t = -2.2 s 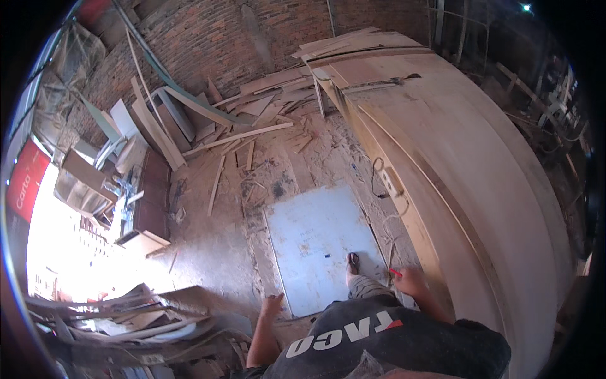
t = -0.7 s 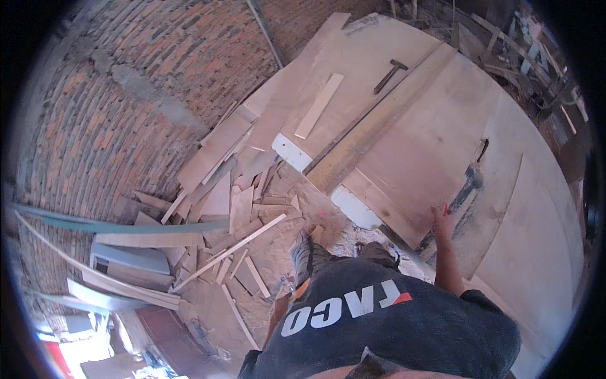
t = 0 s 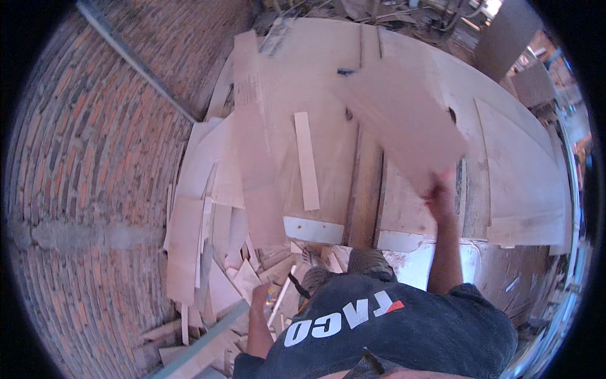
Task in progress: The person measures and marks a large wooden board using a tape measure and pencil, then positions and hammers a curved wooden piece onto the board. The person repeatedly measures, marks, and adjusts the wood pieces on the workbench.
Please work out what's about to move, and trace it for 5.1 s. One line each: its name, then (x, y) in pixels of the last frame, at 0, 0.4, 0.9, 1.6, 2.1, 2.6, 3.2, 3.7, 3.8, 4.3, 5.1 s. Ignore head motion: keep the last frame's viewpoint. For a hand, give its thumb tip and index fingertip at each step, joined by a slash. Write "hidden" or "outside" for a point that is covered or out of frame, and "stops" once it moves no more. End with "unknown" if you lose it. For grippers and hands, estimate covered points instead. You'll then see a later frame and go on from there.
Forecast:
red pencil: (365, 176) (302, 170) (326, 168) stops
yellow tape measure: (271, 298) (278, 290) (291, 250) (313, 177) stops
small rectangular plywood panel: (405, 123) (293, 123) (283, 128) stops
large wooden T-square guide: (367, 152) (367, 152) (367, 152) (367, 152) (364, 141) (369, 139) (398, 174) (440, 182) (437, 180) (413, 156) (411, 130)
long plywood strip: (254, 142) (254, 142) (254, 142) (254, 142) (254, 142) (254, 142) (254, 142) (254, 142) (254, 142) (254, 155) (205, 178)
left hand: (270, 283)/(271, 286) (282, 278)/(282, 282) (298, 244)/(297, 246) (312, 179)/(299, 172) (297, 237)/(300, 243) (293, 224)/(298, 224) (330, 264)/(334, 265) (361, 263)/(354, 269) (346, 260)/(338, 263) (255, 226)/(253, 231) (220, 248)/(217, 254)
right hand: (437, 172)/(437, 166) (294, 150)/(297, 155) (341, 185)/(343, 181) (406, 249)/(411, 250) (409, 236)/(401, 234) (415, 235)/(409, 233) (450, 266)/(445, 265) (470, 271)/(474, 272) (451, 275)/(462, 274) (356, 279)/(356, 259) (307, 188)/(307, 169)

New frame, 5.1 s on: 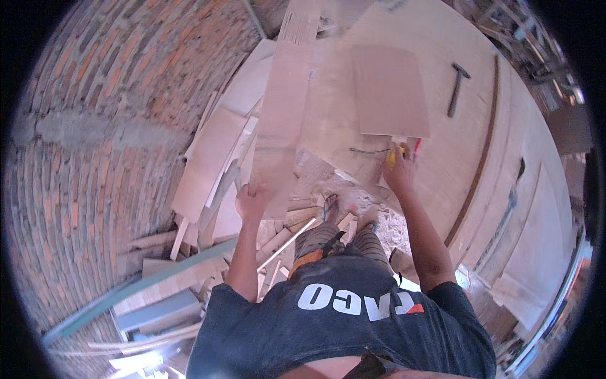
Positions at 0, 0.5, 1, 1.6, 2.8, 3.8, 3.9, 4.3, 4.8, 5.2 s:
long plywood strip: (285, 104) (251, 187) (277, 320) (283, 343) (162, 356) (190, 359) (191, 361) hidden hidden hidden
left hand: (265, 185)/(258, 190) (260, 254)/(258, 257) (282, 346)/(280, 346) outside (294, 364)/(298, 360) (252, 357)/(252, 353) (255, 358)/(255, 353) (273, 354)/(274, 348) (333, 345)/(330, 340) (318, 328)/(313, 325)
right hand: (383, 162)/(393, 143) (373, 189)/(376, 173) (347, 266)/(340, 258) (288, 329)/(277, 327) (184, 360)/(181, 357) (186, 357)/(184, 353) (189, 355)/(186, 352) (236, 363)/(234, 361) outside (368, 370)/(365, 371)

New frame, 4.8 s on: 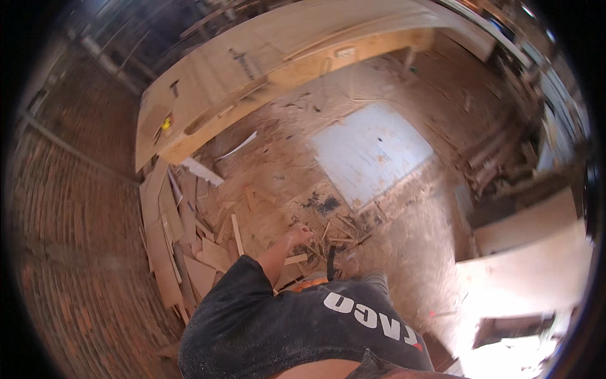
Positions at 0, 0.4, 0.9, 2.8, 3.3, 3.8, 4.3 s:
yellow tape measure: (167, 124) (167, 124) (167, 124) (159, 132) (173, 121) (140, 147) (140, 151)
small rectangular plywood panel: (149, 126) (149, 126) (149, 126) (155, 132) (148, 148) (144, 160) (144, 155)
short pale wood slat: hidden hidden (161, 133) (162, 135) (167, 117) (134, 142) (136, 143)
left hand: (311, 235)/(305, 237) (286, 245)/(284, 250) (258, 237)/(257, 245) (154, 149)/(156, 156) (134, 168)/(137, 170) (132, 183)/(133, 187) (134, 173)/(137, 178)
right hand: (400, 304)/(400, 308) (412, 213)/(414, 217) (325, 104)/(330, 105) (162, 143)/(162, 127) (176, 128)/(179, 121) (142, 155)/(145, 147) (143, 159)/(146, 150)

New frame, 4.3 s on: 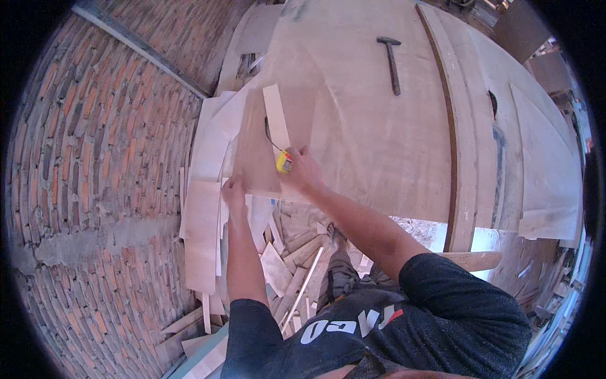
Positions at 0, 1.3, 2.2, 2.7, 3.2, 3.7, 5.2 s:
yellow tape measure: (284, 162) (419, 163) stops
small rectangular plywood panel: (275, 140) (278, 156) (253, 315) (244, 301) (206, 288) (225, 182) (284, 145)
short pale wood slat: (276, 121) (304, 141) (292, 98) (299, 154) (267, 207) (350, 134) (310, 145)
left hand: (240, 171)/(240, 173) (258, 183)/(258, 181) (249, 330)/(251, 327) (241, 316)/(244, 314) (209, 303)/(214, 301) (211, 217)/(216, 218) (343, 337)/(335, 340)
right hand: (280, 174)/(290, 150) (320, 171)/(318, 161) (341, 96)/(334, 91) (351, 175)/(345, 164) (307, 230)/(303, 219) (359, 173)/(360, 167) (384, 77)/(386, 72)

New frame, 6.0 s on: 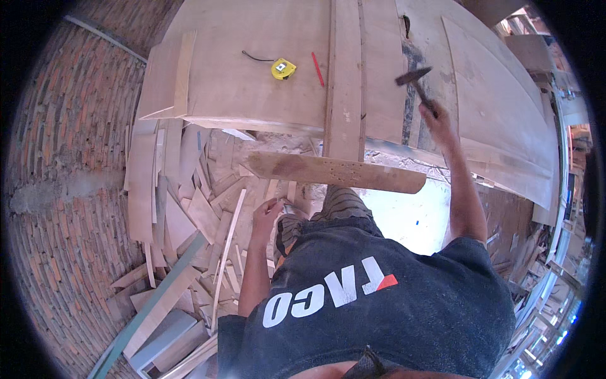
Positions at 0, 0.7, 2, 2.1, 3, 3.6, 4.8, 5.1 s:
large wooden T-square guide: (346, 71) (330, 77) (328, 69) (320, 74) (312, 86) (310, 85) (330, 48) (348, 66)
hammer: (420, 92) (369, 88) (369, 93) (374, 82) (344, 2) outside (433, 111) (433, 111)
left hand: (280, 203)/(276, 200) (318, 178)/(315, 180) (324, 180)/(318, 176) (308, 191)/(302, 187) (282, 238)/(275, 234) (283, 241)/(274, 238) (308, 157)/(300, 141) (327, 175)/(338, 155)
right hand: (419, 108)/(420, 108) (376, 102)/(371, 92) (375, 108)/(373, 99) (379, 101)/(378, 92) (346, 16)/(345, 4) (351, 13)/outside (444, 182)/(423, 136) (440, 190)/(421, 182)

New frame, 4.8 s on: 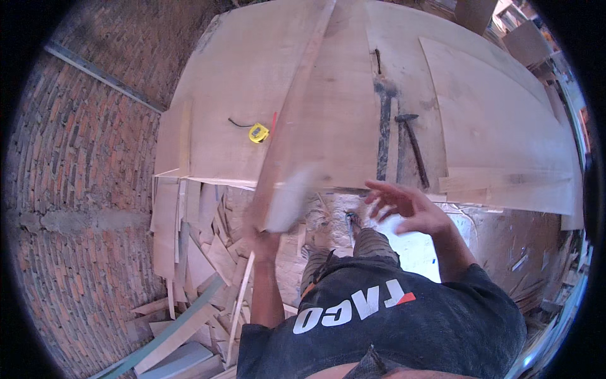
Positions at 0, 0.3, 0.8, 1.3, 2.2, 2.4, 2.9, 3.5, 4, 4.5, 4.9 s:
yellow tape measure: (259, 134) (259, 134) (259, 134) (259, 134) (259, 134) (259, 134) (259, 134) (266, 134) (258, 139) (300, 138) (340, 131)
large wooden T-square guide: (291, 109) (303, 126) (273, 120) (229, 115) (226, 129) (222, 128) (218, 135) (226, 112) (219, 91) stops
left hand: (274, 212)/(263, 199) (292, 226)/(298, 209) (251, 213)/(255, 195) (223, 205)/(225, 186) (190, 201)/(199, 204) (187, 184)/(195, 188) (190, 190)/(194, 192) (174, 190)/(169, 195) (250, 142)/(267, 143) (299, 135)/(300, 135) (283, 133)/(283, 128)
right hand: (390, 229)/(370, 183) (402, 235)/(390, 228) (333, 221)/(337, 220) (296, 191)/(302, 191) (268, 199)/(271, 203) (266, 200)/(270, 207) (265, 198)/(270, 209) (269, 148)/(268, 133) (259, 159)/(266, 137) (291, 150)/(290, 126) (332, 141)/(332, 134)

